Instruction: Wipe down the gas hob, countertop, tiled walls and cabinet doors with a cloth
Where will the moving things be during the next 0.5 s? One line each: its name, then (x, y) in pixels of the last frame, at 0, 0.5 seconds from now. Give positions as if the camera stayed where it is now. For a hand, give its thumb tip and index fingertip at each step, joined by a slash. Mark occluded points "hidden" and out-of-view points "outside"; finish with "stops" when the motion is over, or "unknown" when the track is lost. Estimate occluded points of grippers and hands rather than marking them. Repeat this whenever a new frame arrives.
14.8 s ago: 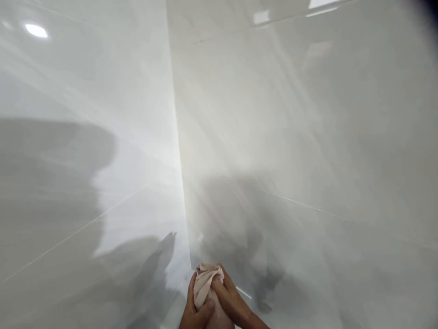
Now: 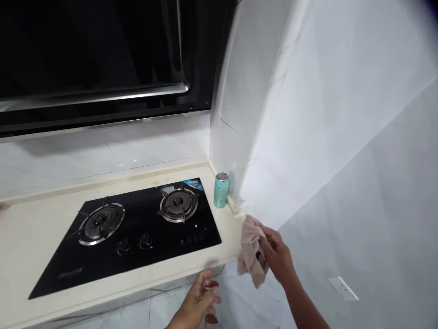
pale pink cloth: (252, 249) (242, 236)
left hand: (217, 288)/(212, 273) (145, 328)/outside
right hand: (257, 235)/(254, 229) (237, 239)/(238, 228)

